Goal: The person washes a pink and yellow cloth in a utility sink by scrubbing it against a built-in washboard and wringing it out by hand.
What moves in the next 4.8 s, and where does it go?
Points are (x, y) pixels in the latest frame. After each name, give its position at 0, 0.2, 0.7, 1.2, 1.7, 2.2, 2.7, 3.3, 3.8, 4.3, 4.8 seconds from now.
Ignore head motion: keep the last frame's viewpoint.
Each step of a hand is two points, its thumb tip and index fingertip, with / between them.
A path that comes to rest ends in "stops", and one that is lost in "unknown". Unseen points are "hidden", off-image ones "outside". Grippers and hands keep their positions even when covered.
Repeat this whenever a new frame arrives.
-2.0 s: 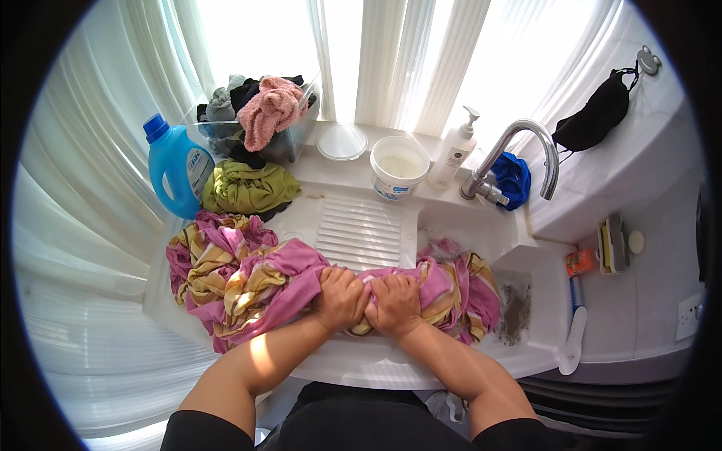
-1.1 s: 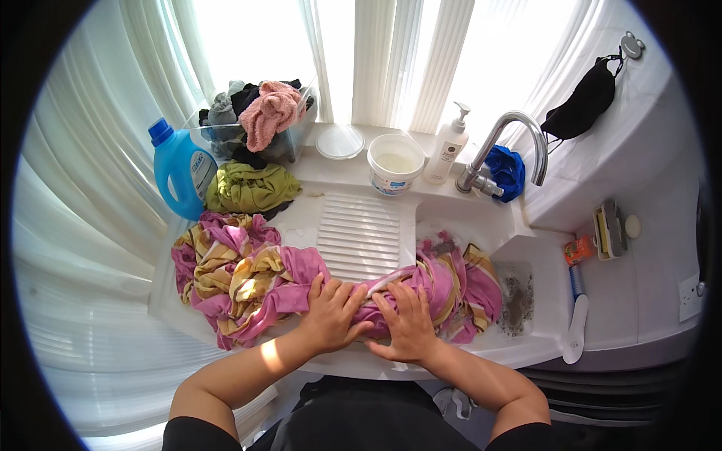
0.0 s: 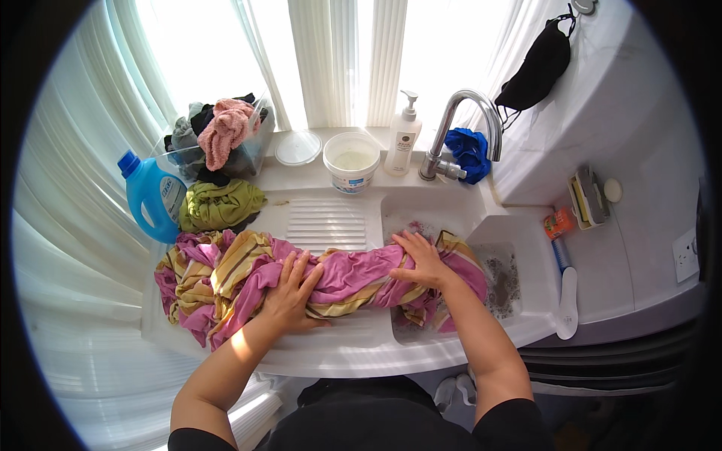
pink and yellow striped cloth: (327, 280) (339, 264) (362, 238) (349, 267) (340, 247) (343, 247) (337, 258) (300, 229) (296, 254) (304, 273) (297, 272)
left hand: (328, 307)/(323, 263) (325, 276)/(326, 242) (424, 211)/(401, 211) (398, 262)/(395, 250) (390, 261)/(393, 236) (412, 236)/(396, 222) (398, 267)/(413, 232) (238, 252)/(246, 223) (279, 290)/(285, 256) (318, 265)/(310, 249) (321, 256)/(313, 243)
right hand: (388, 275)/(398, 240) (397, 296)/(400, 268) (479, 254)/(482, 259) (423, 252)/(427, 243) (435, 268)/(444, 258) (427, 265)/(446, 231) (423, 248)/(432, 237) (329, 252)/(332, 228) (301, 223)/(318, 214) (323, 283)/(333, 249) (320, 273)/(328, 254)

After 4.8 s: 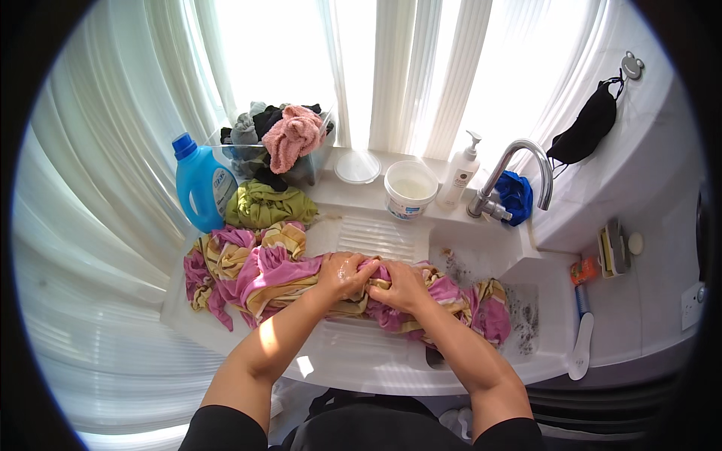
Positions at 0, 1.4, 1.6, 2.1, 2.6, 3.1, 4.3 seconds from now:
pink and yellow striped cloth: (344, 288) (348, 299) (347, 278) (347, 272) (352, 280) (342, 298) (338, 271)
left hand: (371, 277)/(364, 263) (371, 283)/(362, 281) (378, 254)/(372, 252) (381, 246)/(373, 246) (378, 251)/(368, 252) (380, 288)/(369, 288) (371, 256)/(363, 259)
right hand: (369, 292)/(376, 276) (380, 295)/(385, 285) (384, 265)/(390, 264) (382, 262)/(394, 257) (389, 252)/(397, 242) (368, 318)/(378, 290) (370, 278)/(384, 272)

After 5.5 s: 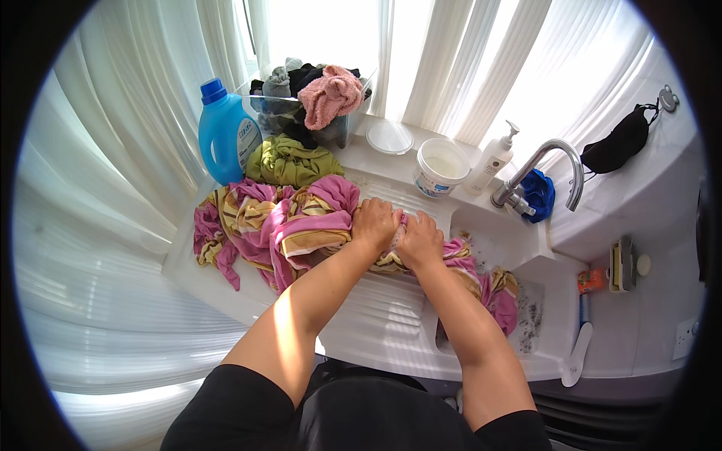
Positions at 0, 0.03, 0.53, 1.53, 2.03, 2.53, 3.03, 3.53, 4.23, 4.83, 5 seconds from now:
pink and yellow striped cloth: (344, 235) (345, 233) (348, 234) (353, 269) (354, 275) (379, 240) (407, 248) (421, 246) (392, 250) (382, 237) (396, 231)
left hand: (398, 209)/(386, 213) (396, 213)/(385, 216) (382, 217)/(373, 218) (379, 281)/(371, 279) (373, 310)/(372, 284) (379, 238)/(375, 210) (400, 260)/(422, 237) (436, 229)/(423, 224) (349, 185)/(330, 194) (309, 250)/(317, 240) (292, 199)/(303, 190)
right hand: (399, 230)/(407, 224) (395, 236)/(404, 226) (387, 229)/(395, 221) (385, 282)/(391, 268) (376, 314)/(379, 282) (427, 247)/(443, 228) (455, 305)/(465, 291) (513, 250)/(519, 247) (497, 257)/(500, 263) (481, 250)/(479, 247) (537, 226)/(531, 228)

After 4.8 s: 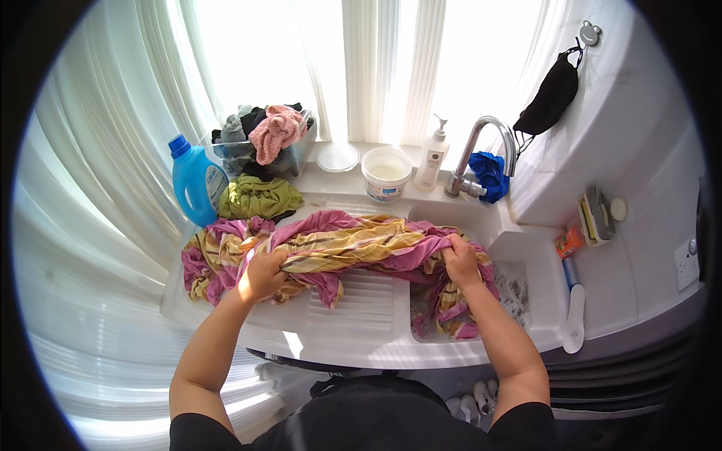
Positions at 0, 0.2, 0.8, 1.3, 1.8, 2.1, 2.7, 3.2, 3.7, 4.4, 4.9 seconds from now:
pink and yellow striped cloth: (344, 246) (346, 235) (337, 247) (335, 244) (341, 267) (342, 239) (342, 280) (333, 261) (336, 245) (325, 283) (317, 264)
left hand: (282, 268)/(288, 259) (256, 224)/(265, 216) (297, 276)/(292, 263) (292, 222)/(295, 214) (325, 224)/(315, 217) (307, 181)/(305, 178) (357, 289)/(341, 251) (360, 253)/(342, 235) (342, 234)/(324, 207) (346, 310)/(335, 275) (345, 261)/(334, 251)
right hand: (444, 240)/(442, 238) (486, 202)/(481, 206) (405, 263)/(403, 255) (431, 211)/(431, 210) (388, 229)/(397, 223) (411, 191)/(419, 194) (366, 305)/(370, 251) (363, 269)/(372, 243) (362, 231)/(376, 215) (356, 327)/(350, 279) (345, 280)/(344, 237)

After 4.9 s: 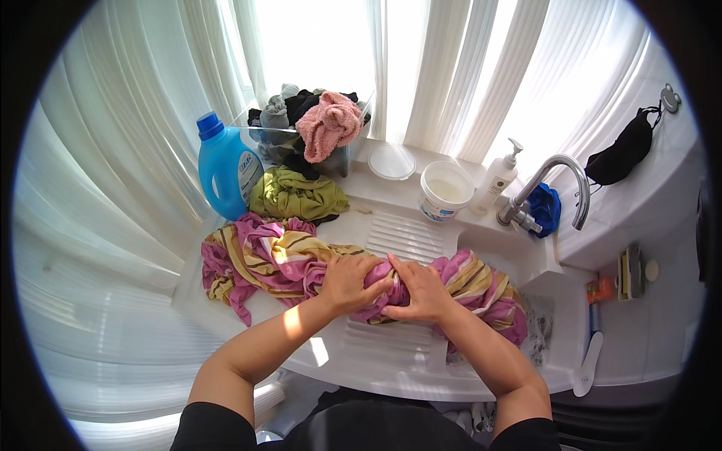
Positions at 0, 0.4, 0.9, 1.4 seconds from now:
pink and yellow striped cloth: (361, 282) (374, 265) (379, 275) (377, 294)
left hand: (392, 284)/(380, 269) (396, 233)/(382, 223) (403, 243)/(391, 246) (402, 284)/(389, 287)
right hand: (389, 305)/(395, 257) (396, 252)/(405, 243) (401, 261)/(413, 255) (395, 295)/(406, 284)

